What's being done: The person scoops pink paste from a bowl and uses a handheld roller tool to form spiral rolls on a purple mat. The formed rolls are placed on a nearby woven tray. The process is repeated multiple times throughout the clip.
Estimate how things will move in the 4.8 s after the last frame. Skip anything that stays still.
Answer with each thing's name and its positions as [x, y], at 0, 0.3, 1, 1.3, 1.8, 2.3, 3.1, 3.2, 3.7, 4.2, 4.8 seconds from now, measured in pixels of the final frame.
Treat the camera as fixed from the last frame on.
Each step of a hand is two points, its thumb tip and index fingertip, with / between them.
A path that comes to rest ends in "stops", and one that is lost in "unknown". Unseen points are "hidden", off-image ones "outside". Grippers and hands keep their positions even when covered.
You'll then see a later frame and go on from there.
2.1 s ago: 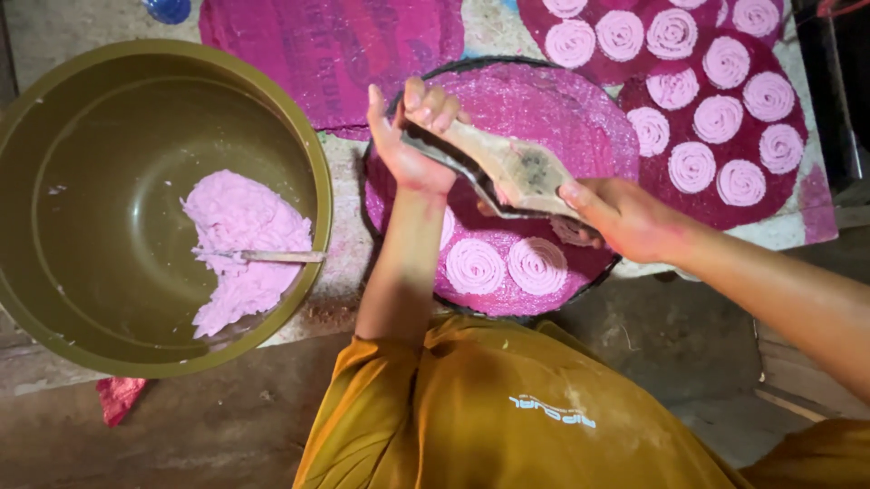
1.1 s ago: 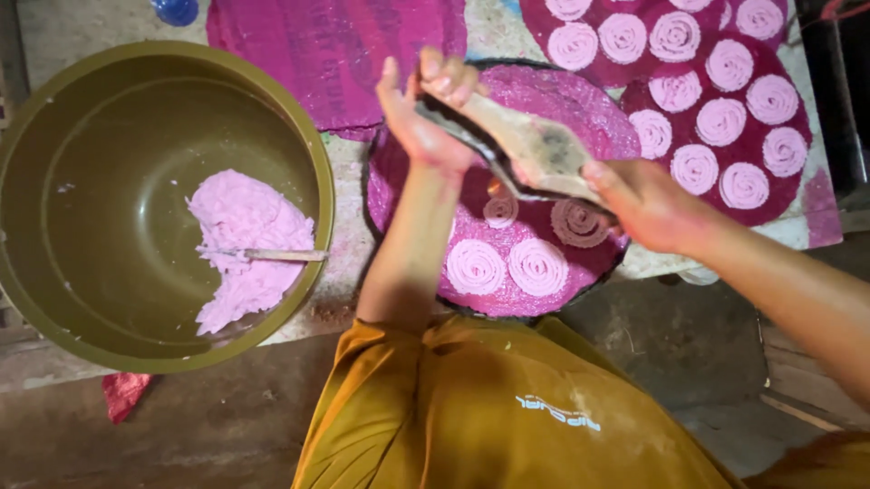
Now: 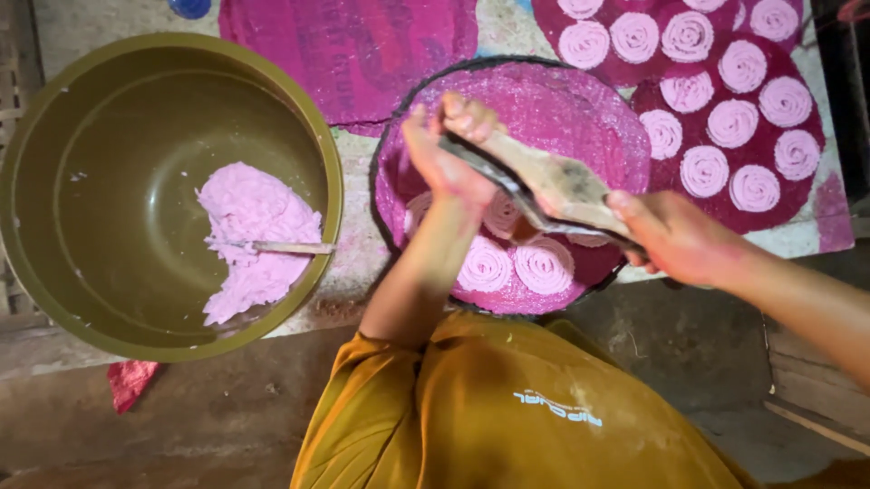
wooden dough press with copper nozzle: [551, 187] [577, 134] [607, 112] [655, 135] [745, 195] [778, 202] [544, 308] [482, 314] outside outside [46, 301]
wooden-handled paste spatula: [280, 247] [280, 247] [280, 247] [280, 247] [280, 247] [280, 247] [280, 247] [280, 247] [280, 247] [280, 247] [253, 268]
left hand: [421, 105]/[449, 121] [455, 38]/[484, 57] [520, 164]/[521, 137] [497, 185]/[504, 167] [484, 209]/[502, 178] [497, 220]/[507, 190] [534, 448]/[536, 399] [414, 460]/[382, 388] outside outside [99, 319]/[73, 305]
right hand: [612, 196]/[620, 243] [643, 153]/[644, 193] [657, 144]/[646, 181] [708, 190]/[657, 209] [775, 270]/[700, 241] [806, 283]/[728, 254] [585, 293]/[536, 370] [526, 349]/[479, 359] outside outside [252, 301]/[252, 275]

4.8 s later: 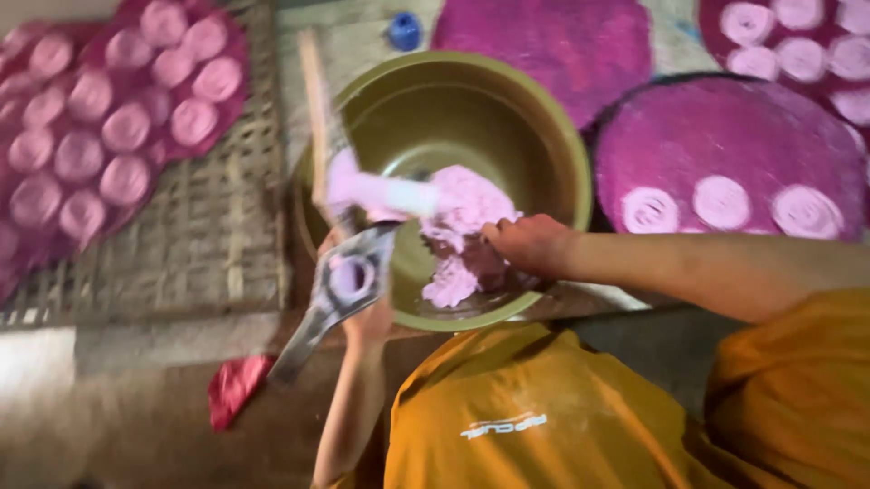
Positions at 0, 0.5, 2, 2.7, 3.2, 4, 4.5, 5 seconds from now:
wooden dough press with copper nozzle: [347, 238] [369, 232] [413, 224] [397, 230] [414, 222] [359, 166] [406, 225] [623, 315]
wooden-handled paste spatula: [487, 236] hidden [495, 217] [491, 230] [488, 232] [452, 200] [471, 254] [471, 254]
left hand: [380, 259]/[363, 245] [396, 236]/[349, 216] [423, 255]/[396, 211] [412, 239]/[388, 204] [421, 233]/[392, 188] [387, 198]/[359, 176] [423, 255]/[421, 231] [604, 326]/[611, 295]
right hand: [503, 256]/[498, 236] [436, 208]/[439, 206] [471, 258]/[460, 243] [463, 260]/[447, 247] [483, 256]/[458, 237] [469, 212]/[455, 190] [480, 251]/[474, 187] [739, 255]/[675, 290]

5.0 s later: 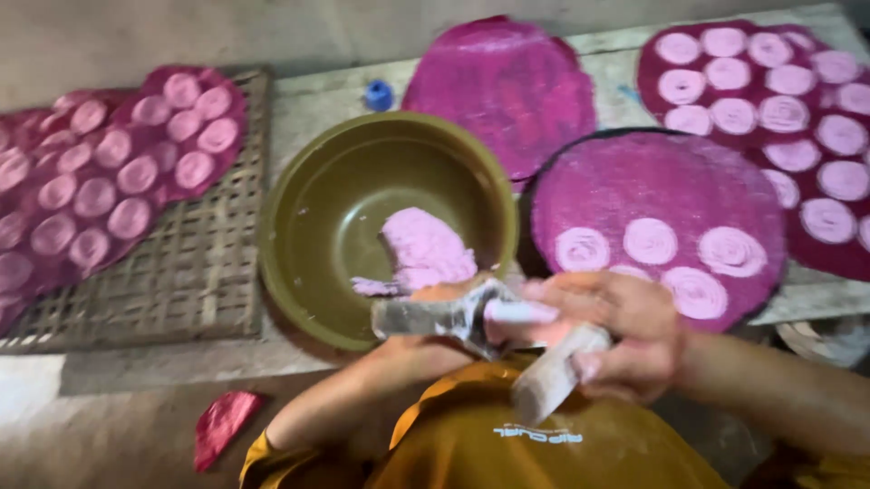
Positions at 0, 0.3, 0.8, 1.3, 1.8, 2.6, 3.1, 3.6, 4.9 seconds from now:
wooden dough press with copper nozzle: [503, 329] [585, 289] [773, 228] [683, 216] [615, 226] [585, 215] [589, 208] [605, 203] [588, 233]
round black tray lined with purple mat: [657, 228] [657, 228] [603, 245] [589, 231] stops
left hand: [497, 343]/[510, 317] [595, 295]/[612, 292] [525, 201]/[502, 184] [528, 293]/[482, 263] [522, 188]/[550, 131] [485, 175]/[501, 172] [489, 164]/[504, 160] [504, 163]/[519, 156] [486, 183]/[504, 181]
right hand: [576, 266]/[529, 300] [648, 324]/[661, 253] [770, 323]/[732, 280] [730, 283]/[677, 257] [682, 243]/[637, 288] [649, 237]/[630, 274] [650, 234]/[642, 273] [673, 226]/[663, 265] [654, 255]/[655, 299]

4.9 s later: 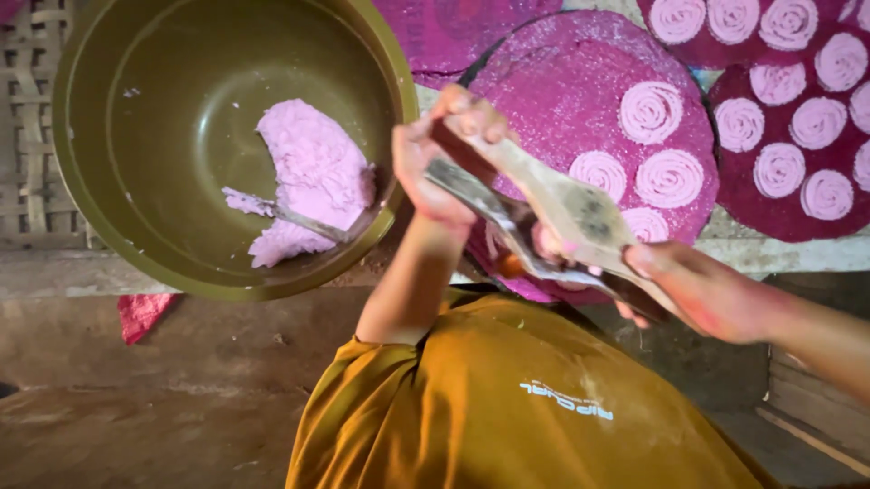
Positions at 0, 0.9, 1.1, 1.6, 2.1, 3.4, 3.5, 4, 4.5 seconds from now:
wooden dough press with copper nozzle: [560, 217] [609, 154] [624, 139] [695, 177] [742, 193] [757, 205] [756, 204] [754, 207] [733, 190]
left hand: [425, 119]/[454, 121] [531, 173]/[547, 139] [510, 178]/[511, 148] [492, 205]/[495, 183] [479, 212]/[506, 176] [491, 212]/[496, 202] [484, 213]/[497, 196] [477, 208]/[493, 187] [459, 187]/[429, 149]
right hand: [635, 251]/[617, 298] [676, 205]/[629, 207] [679, 196]/[643, 198] [749, 261]/[670, 233] [789, 284]/[700, 226] [791, 287]/[704, 231] [786, 287]/[700, 231] [786, 287]/[701, 229] [768, 270]/[688, 224]

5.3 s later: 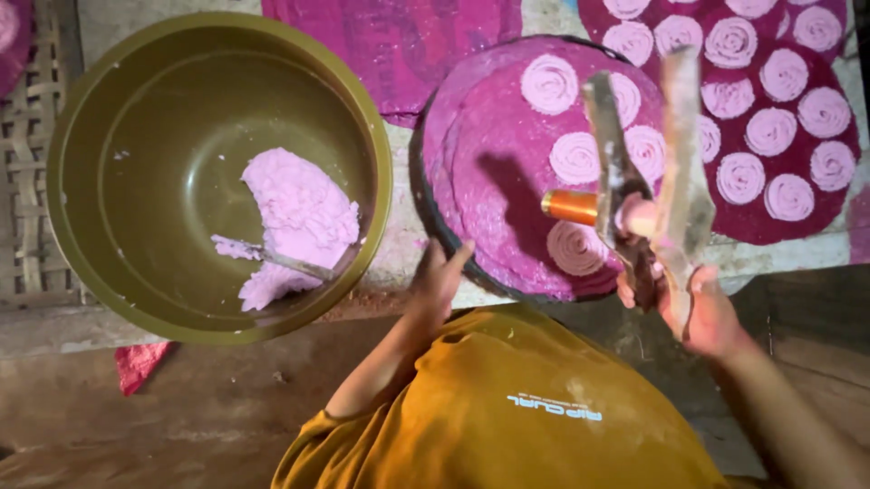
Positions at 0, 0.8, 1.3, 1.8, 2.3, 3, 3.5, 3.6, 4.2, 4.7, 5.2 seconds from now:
wooden dough press with copper nozzle: [650, 211] [669, 217] [554, 210] [531, 201] [527, 192] [529, 201] [563, 176] [537, 175] [597, 188] [590, 163] [647, 162]
left hand: [469, 250]/[457, 252] [458, 258]/[400, 219] [431, 132]/[464, 140] [415, 121]/[442, 141] [393, 105]/[431, 127] [379, 107]/[423, 130] [424, 76]/[465, 100] [395, 76]/[439, 100] [465, 93]/[501, 114] [522, 184]/[540, 159] [501, 199]/[506, 175]
right hand: [714, 268]/[628, 252] [725, 273]/[648, 262] [616, 229]/[609, 275] [592, 228]/[599, 265] [592, 222]/[598, 262] [590, 226]/[592, 268] [620, 200]/[628, 241] [597, 201]/[595, 235] [659, 211]/[664, 256] [649, 202]/[648, 232] [702, 221]/[650, 215]

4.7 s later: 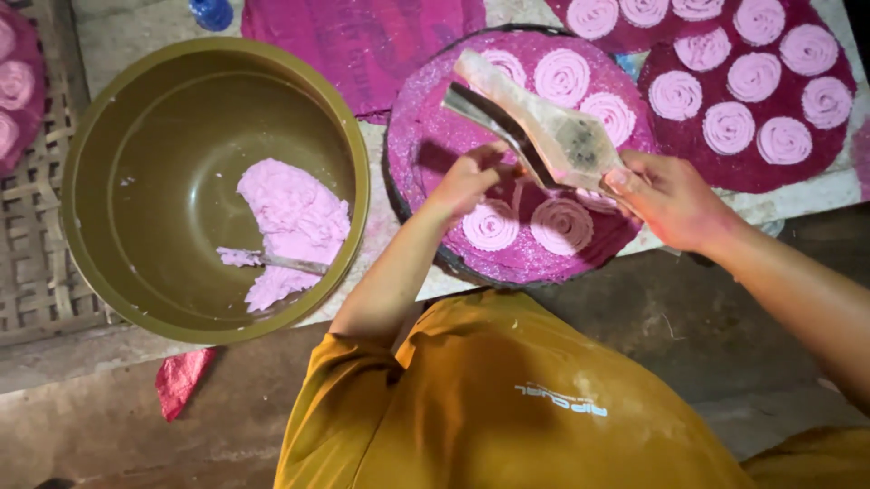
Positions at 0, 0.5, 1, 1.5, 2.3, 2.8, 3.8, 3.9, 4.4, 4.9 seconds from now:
wooden dough press with copper nozzle: [551, 143] [601, 132] [670, 163] [694, 168] [534, 217] outside [145, 295] [151, 299] [136, 286] [210, 285]
wooden-handled paste spatula: [281, 261] [281, 261] [281, 261] [281, 261] [281, 261] [281, 261] hidden hidden [343, 291] [289, 258]
left hand: [497, 175]/[513, 149] [475, 191]/[477, 168] [470, 209]/[473, 199] [460, 221]/[482, 196] [525, 222]/[539, 172] outside/[508, 457] [181, 286]/[120, 273] [181, 287]/[124, 271] [171, 279]/[100, 274] [230, 304]/[166, 262]
right hand: [612, 173]/[619, 203] [661, 182]/[616, 186] [728, 239]/[666, 230] [742, 237]/[678, 222] [657, 273]/[657, 175] outside/[644, 482] [324, 261]/[316, 234] [293, 237]/[311, 227] [349, 306]/[330, 292] [281, 272]/[286, 261]

